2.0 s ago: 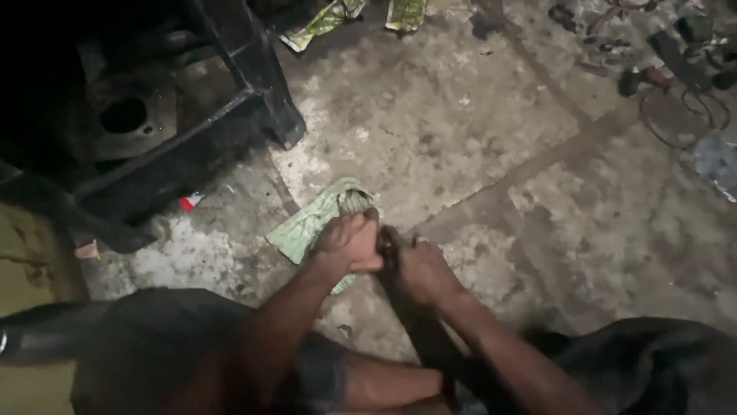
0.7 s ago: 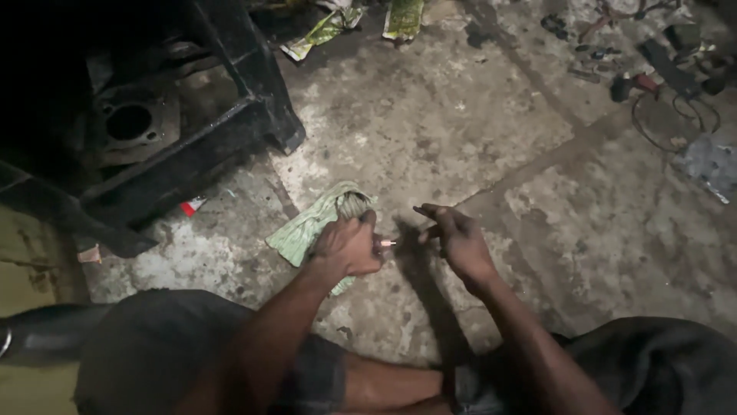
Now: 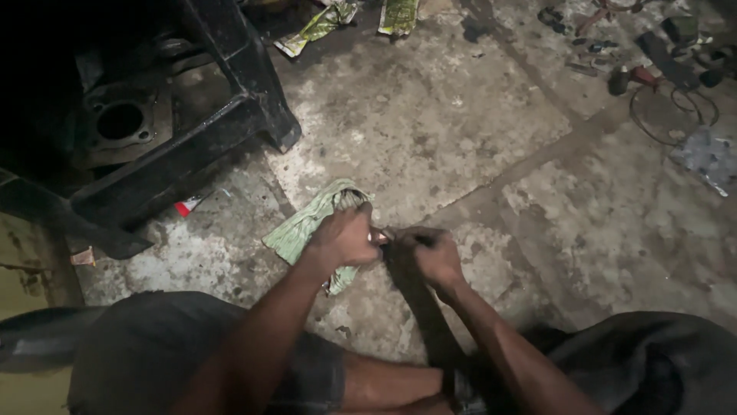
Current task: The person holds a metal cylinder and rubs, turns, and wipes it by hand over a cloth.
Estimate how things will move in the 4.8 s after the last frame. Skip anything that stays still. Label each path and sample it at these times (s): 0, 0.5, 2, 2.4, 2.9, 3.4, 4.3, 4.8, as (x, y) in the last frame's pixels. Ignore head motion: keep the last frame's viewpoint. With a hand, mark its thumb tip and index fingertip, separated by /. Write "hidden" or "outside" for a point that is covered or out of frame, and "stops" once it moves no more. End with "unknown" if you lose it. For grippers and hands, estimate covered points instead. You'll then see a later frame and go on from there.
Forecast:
left hand: (380, 246)/(364, 217) (382, 238)/(366, 225) (380, 243)/(370, 225) (378, 249)/(365, 234) (377, 249)/(366, 230) (369, 251)/(364, 236) (374, 249)/(366, 228) (373, 252)/(362, 236)
right hand: (404, 237)/(399, 242) (420, 223)/(409, 229) (402, 224)/(396, 227) (399, 228)/(395, 227) (395, 225)/(393, 228) (395, 225)/(392, 224) (395, 220)/(394, 220) (408, 218)/(401, 224)

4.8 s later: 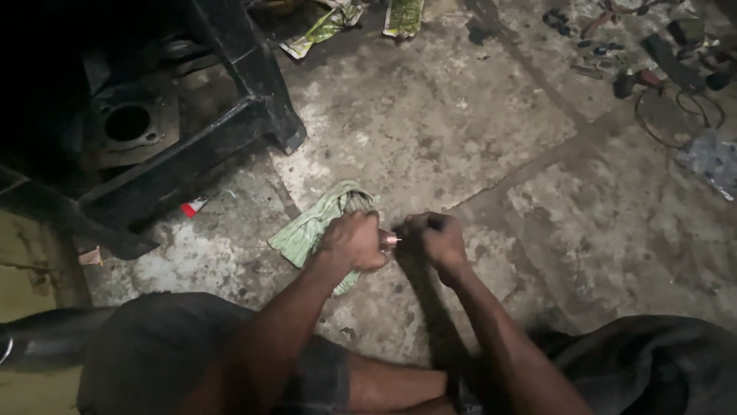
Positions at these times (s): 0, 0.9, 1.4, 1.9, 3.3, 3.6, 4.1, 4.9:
small dark strip of sandpaper: (407, 231) (395, 238) (393, 236) (392, 243) (405, 232) (391, 237) stops
right hand: (413, 220)/(406, 227) (402, 230)/(398, 233) (399, 227)/(397, 228) (400, 234)/(399, 232) (414, 214)/(416, 217) (395, 222)/(400, 224) stops

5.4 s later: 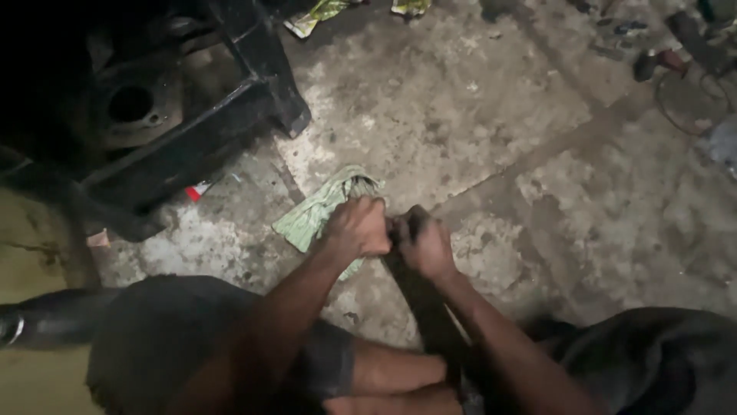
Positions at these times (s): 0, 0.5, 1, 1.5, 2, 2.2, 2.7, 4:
metal cylinder (motor armature with copper end): (371, 226) (374, 229) (374, 230) (376, 228) (372, 229) (374, 227) (372, 226) (376, 209)
small dark strip of sandpaper: (395, 228) (397, 223) (395, 221) (397, 223) (396, 225) (395, 221) (393, 216) (414, 195)
left hand: (380, 236)/(377, 216) (379, 244)/(373, 228) (389, 243)/(379, 225) (383, 244)/(378, 226) (385, 245)/(377, 222) (382, 241)/(377, 223) (383, 241)/(375, 222) (370, 216)/(388, 186)
right hand: (402, 213)/(407, 211) (402, 208)/(406, 212) (400, 208)/(406, 211) (401, 210)/(412, 215) (397, 211)/(408, 213) (396, 213)/(406, 210) (396, 200)/(405, 204) (420, 199)/(413, 185)

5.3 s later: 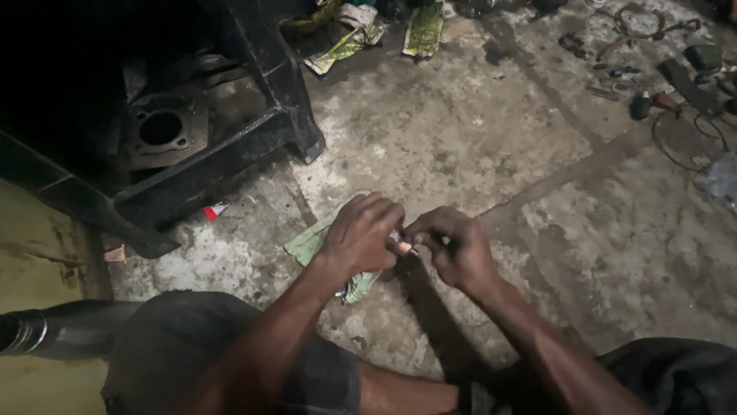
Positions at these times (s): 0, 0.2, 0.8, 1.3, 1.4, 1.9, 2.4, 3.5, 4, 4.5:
small dark strip of sandpaper: (412, 236) (419, 239) (417, 232) (420, 231) (400, 242) (399, 242) (406, 243) (403, 247) (404, 249) (401, 255)
right hand: (432, 237)/(415, 231) (438, 235)/(416, 227) (439, 243)/(412, 234) (449, 233)/(421, 224) (446, 246)/(415, 239) (432, 245)/(410, 241) (434, 246)/(408, 239) (433, 249)/(403, 242) (430, 251)/(408, 249) (437, 256)/(405, 251)

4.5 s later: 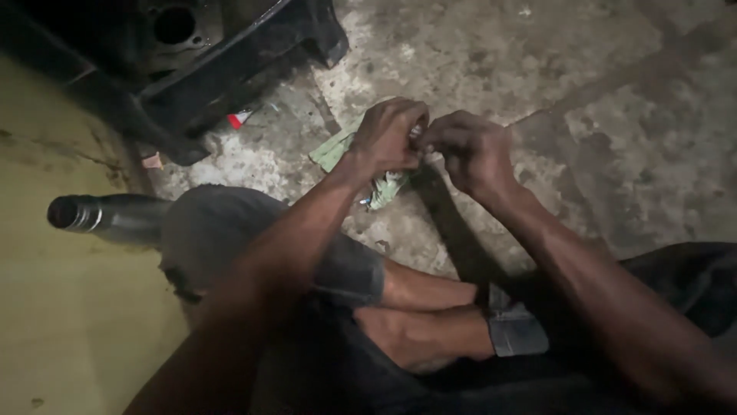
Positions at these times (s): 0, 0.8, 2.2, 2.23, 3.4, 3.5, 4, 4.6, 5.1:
metal cylinder (motor armature with copper end): (413, 137) (417, 139) (417, 136) (417, 135) (417, 116) (417, 115) (416, 119) (419, 120) (424, 119)
small dark strip of sandpaper: (425, 144) (423, 148) (446, 129) (447, 127) (488, 131) (487, 131) (487, 135) (487, 131) (460, 140)
left hand: (416, 149)/(419, 125) (424, 153)/(423, 125) (423, 142)/(424, 126) (423, 142)/(424, 125) (431, 121)/(428, 117) (430, 123)/(426, 118) (434, 134)/(426, 125) (431, 145)/(441, 115) (425, 86)/(433, 96)
right hand: (462, 147)/(429, 139) (456, 147)/(435, 138) (469, 145)/(439, 136) (469, 144)/(439, 133) (490, 113)/(482, 113) (490, 112)/(483, 113) (485, 116)/(480, 117) (485, 112)/(479, 112) (469, 123)/(462, 120)

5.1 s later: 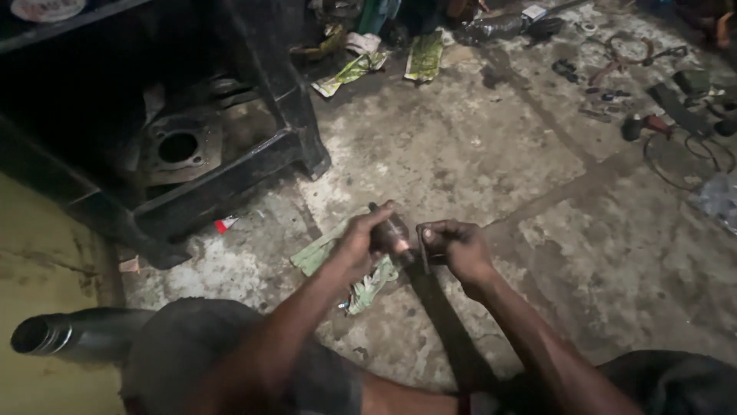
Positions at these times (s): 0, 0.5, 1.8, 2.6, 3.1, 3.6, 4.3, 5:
metal cylinder (motor armature with copper end): (389, 233) (373, 236) (376, 232) (377, 233) (375, 226) (376, 230) (378, 234) (377, 227)
small dark strip of sandpaper: (423, 249) (398, 239) (396, 250) (403, 239) (384, 245) (395, 241) (403, 240) (401, 241)
left hand: (387, 207)/(396, 213) (367, 196)/(369, 213) (384, 209)/(387, 209) (382, 202)/(385, 200) stops
right hand: (429, 234)/(423, 230) (403, 240)/(401, 232) (427, 242)/(403, 238) (424, 243)/(400, 234) (418, 255)/(394, 248) (423, 245)/(398, 239) (414, 239)/(405, 234) (414, 239)/(406, 233)

